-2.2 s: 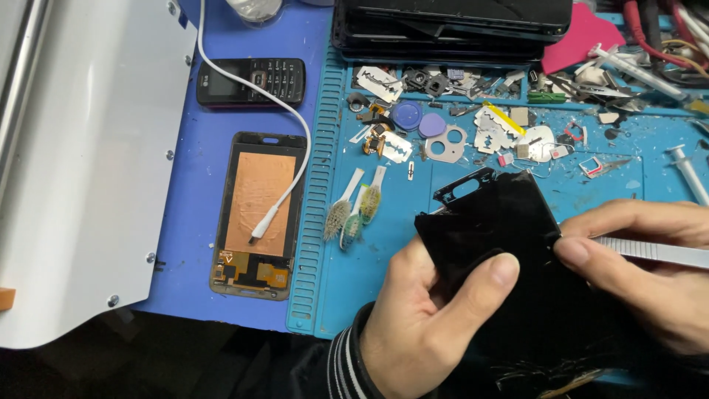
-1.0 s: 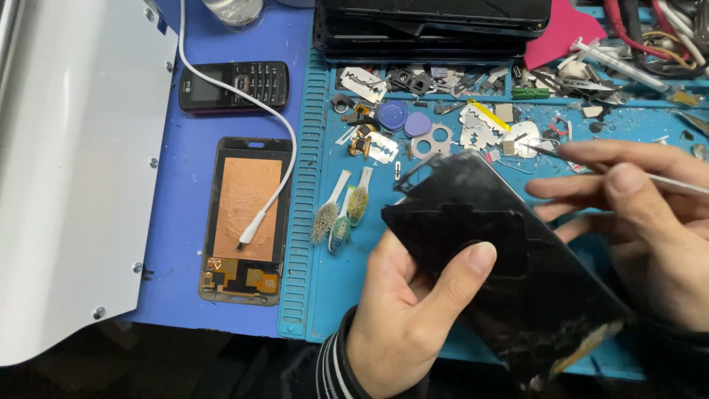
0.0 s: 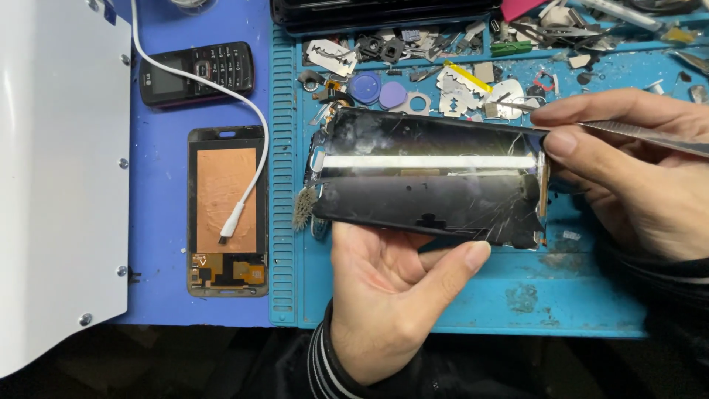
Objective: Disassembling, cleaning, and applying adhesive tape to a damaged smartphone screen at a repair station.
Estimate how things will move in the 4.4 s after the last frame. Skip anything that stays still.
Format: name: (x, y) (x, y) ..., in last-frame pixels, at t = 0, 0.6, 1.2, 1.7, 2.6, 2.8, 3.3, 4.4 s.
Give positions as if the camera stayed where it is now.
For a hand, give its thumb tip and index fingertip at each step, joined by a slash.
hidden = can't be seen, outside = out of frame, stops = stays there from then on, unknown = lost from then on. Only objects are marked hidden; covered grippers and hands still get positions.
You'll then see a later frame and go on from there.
cracked black smartphone screen: (430, 177) (434, 179) (455, 178) (454, 173) (411, 153) (419, 150) (427, 154) (478, 195)
flat-handled metal scalpel: (620, 131) (618, 131) (621, 125) (636, 118) (694, 156) (694, 169) (703, 167) (682, 171)
left hand: (474, 267)/(409, 173) (471, 263)/(443, 182) (468, 269)/(461, 205) (464, 267)/(451, 201) (431, 229)/(451, 208) (423, 228)/(440, 205) (434, 233)/(446, 207) (460, 234)/(423, 155)
right hand: (558, 139)/(548, 116) (562, 143)/(553, 115) (585, 137)/(573, 106) (597, 138)/(591, 99) (612, 157)/(559, 92) (580, 165)/(562, 126) (600, 152)/(586, 141) (595, 195)/(629, 162)

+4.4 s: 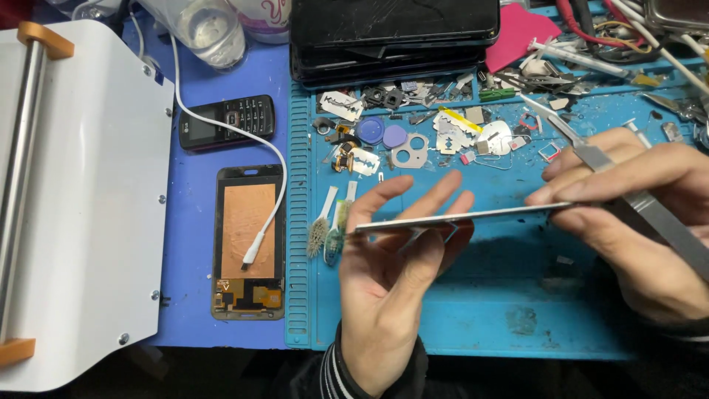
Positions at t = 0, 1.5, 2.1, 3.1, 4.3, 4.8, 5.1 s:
cracked black smartphone screen: (460, 217) (454, 180) (486, 197) (520, 183) (321, 243) (305, 234) (300, 239)
flat-handled metal scalpel: (626, 194) (633, 167) (657, 190) (688, 203) outside stops
left hand: (441, 245)/(411, 185) (446, 294)/(372, 168) (463, 266)/(471, 228) (494, 261)/(462, 123) (309, 259)/(360, 194) (296, 262)/(348, 194) (289, 262)/(346, 195)
right hand: (562, 217)/(583, 187) (571, 153)/(558, 145) (567, 172)/(565, 152) (605, 227)/(596, 161) outside unknown

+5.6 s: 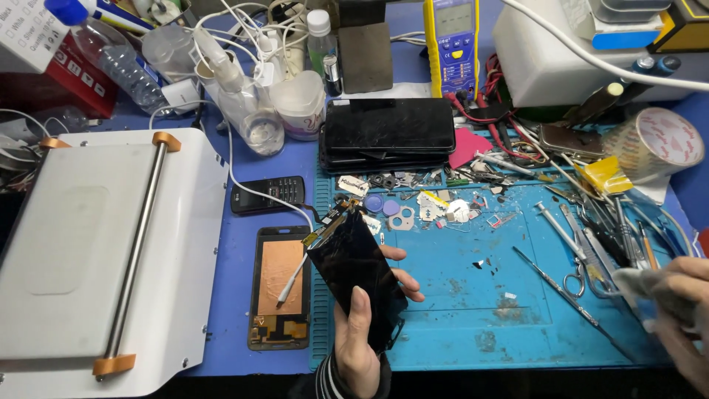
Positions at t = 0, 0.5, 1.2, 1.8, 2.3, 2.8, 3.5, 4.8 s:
cracked black smartphone screen: (358, 277) (358, 262) (354, 258) (351, 260) (354, 258) (362, 262) (359, 273) (329, 275)
grey-white cleaning cloth: (659, 294) (595, 281) (458, 245) (461, 260) (519, 310) (578, 360) outside (438, 350)
left hand: (357, 288)/(389, 251) (362, 280)/(378, 239) (356, 275)/(384, 239) (349, 275)/(378, 241) (356, 272)/(382, 238) (361, 276)/(383, 241) (361, 278)/(385, 242) (316, 285)/(363, 248)
right hand: (650, 327)/(649, 300) (617, 333)/(599, 292) (499, 262)/(477, 239) (514, 282)/(493, 264) (614, 388)/(605, 375) (616, 376)/(559, 358) (519, 271)/(476, 242) (453, 329)/(408, 308)

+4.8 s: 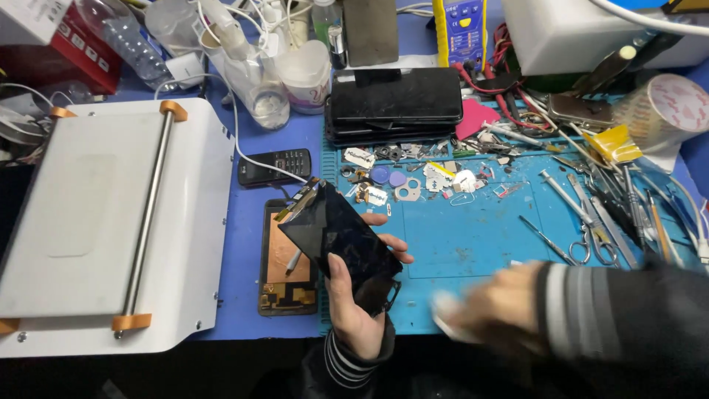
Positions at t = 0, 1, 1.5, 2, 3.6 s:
cracked black smartphone screen: (342, 246) (375, 250) (371, 238) (371, 235) (364, 245)
grey-white cleaning cloth: (454, 316) (575, 259) (608, 238) (634, 220) (634, 220)
left hand: (330, 255)/(376, 219) (364, 257)/(399, 223) (366, 248)/(399, 217) (362, 243)/(397, 215) (324, 257)/(405, 228)
right hand: (465, 301)/(420, 281) (622, 270)/(595, 249) unknown

